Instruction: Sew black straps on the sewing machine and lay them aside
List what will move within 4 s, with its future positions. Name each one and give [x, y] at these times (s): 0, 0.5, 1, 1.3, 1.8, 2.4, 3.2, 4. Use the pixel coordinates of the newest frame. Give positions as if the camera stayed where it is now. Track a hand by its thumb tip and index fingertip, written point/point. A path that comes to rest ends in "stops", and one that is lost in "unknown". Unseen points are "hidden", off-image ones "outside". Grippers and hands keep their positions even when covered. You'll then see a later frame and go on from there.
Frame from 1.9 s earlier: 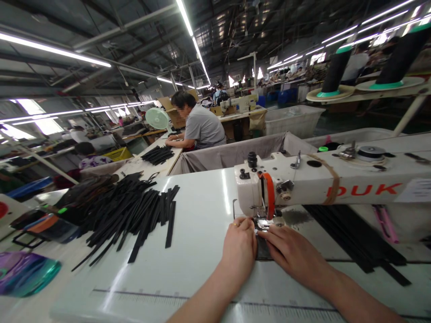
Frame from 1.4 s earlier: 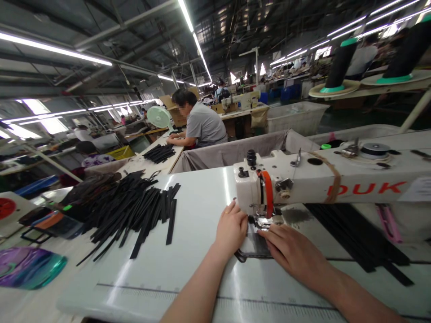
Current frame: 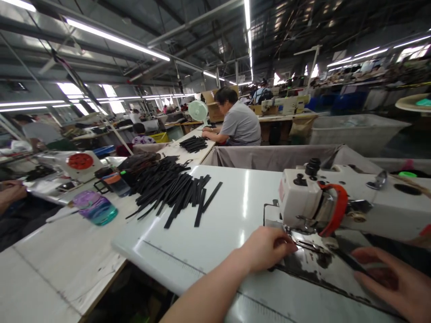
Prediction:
black strap: [352, 262] [300, 284] [295, 283] [294, 283] [294, 277] [292, 257] [290, 237] [279, 229]
left hand: [297, 251]/[297, 249] [287, 245]/[284, 241] [287, 243]/[289, 251] [288, 243]/[290, 251] [287, 241]/[289, 252] [287, 242]/[291, 249] [289, 241]/[292, 248] [282, 233]/[288, 237]
right hand: [356, 269]/[353, 261] [312, 281]/[290, 269] [316, 284]/[286, 261] [314, 282]/[286, 260] [314, 279]/[286, 257] [310, 276]/[295, 274] [311, 264]/[291, 246] [311, 264]/[292, 245]

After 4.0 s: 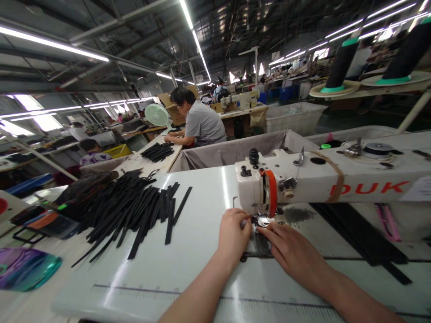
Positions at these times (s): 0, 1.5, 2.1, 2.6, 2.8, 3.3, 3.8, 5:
black strap: [246, 218] [268, 274] [268, 274] [269, 271] [268, 270] [266, 261] [259, 239] [255, 223]
left hand: [249, 221]/[255, 222] [257, 244]/[258, 242] [256, 240]/[259, 242] [258, 238]/[262, 242] [258, 238]/[263, 241] [256, 233]/[261, 233] [257, 238]/[259, 235] [254, 233]/[255, 241]
right hand: [275, 241]/[258, 229] [268, 246]/[258, 238] [268, 246]/[258, 239] [269, 244]/[258, 238] [269, 244]/[258, 238] [270, 245]/[258, 237] [271, 252]/[264, 257] [267, 241]/[259, 235]

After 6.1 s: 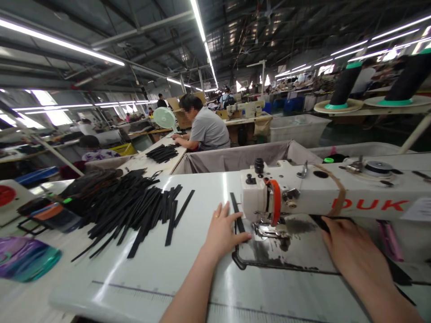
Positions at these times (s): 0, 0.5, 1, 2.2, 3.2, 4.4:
black strap: [237, 214] [197, 226] stops
black strap: [325, 224] [285, 257] [271, 270] [263, 271] [258, 245] [257, 229]
left hand: [248, 235]/[240, 216] [284, 259]/[277, 251] [256, 235]/[250, 240] [255, 235]/[260, 244] [253, 235]/[259, 245] [256, 236]/[259, 237]
right hand: [326, 227]/[322, 218] [279, 261]/[272, 252] [277, 265]/[265, 259] [277, 263]/[254, 249] [274, 256]/[260, 257] [272, 249]/[258, 237]

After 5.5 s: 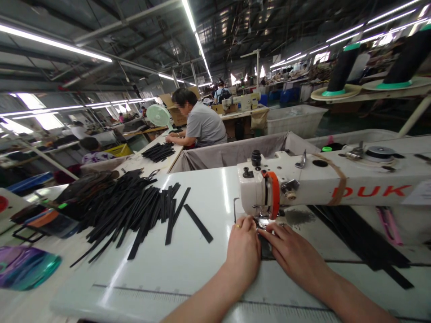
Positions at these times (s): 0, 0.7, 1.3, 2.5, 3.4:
black strap: [257, 223] [238, 204] [216, 217] [266, 273] [266, 272]
left hand: [255, 233]/[261, 231] [236, 216]/[245, 216] [236, 213]/[241, 214] [255, 232]/[259, 240] [255, 231]/[259, 242]
right hand: [274, 242]/[259, 231] [275, 243]/[260, 233] [275, 243]/[260, 233] [280, 257]/[258, 245] [280, 255]/[258, 245]

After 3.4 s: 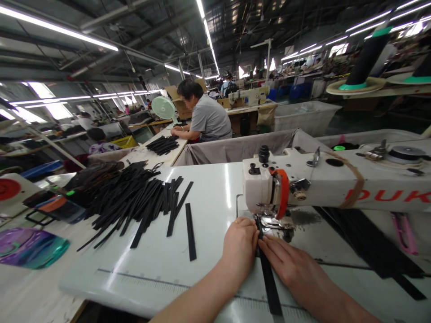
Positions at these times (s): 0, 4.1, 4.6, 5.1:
black strap: [267, 271] [233, 259] stops

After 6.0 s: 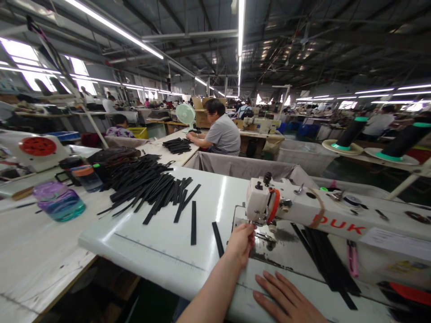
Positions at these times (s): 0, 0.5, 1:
left hand: [259, 224]/[255, 229] [261, 229]/[260, 241] [250, 219]/[251, 228]

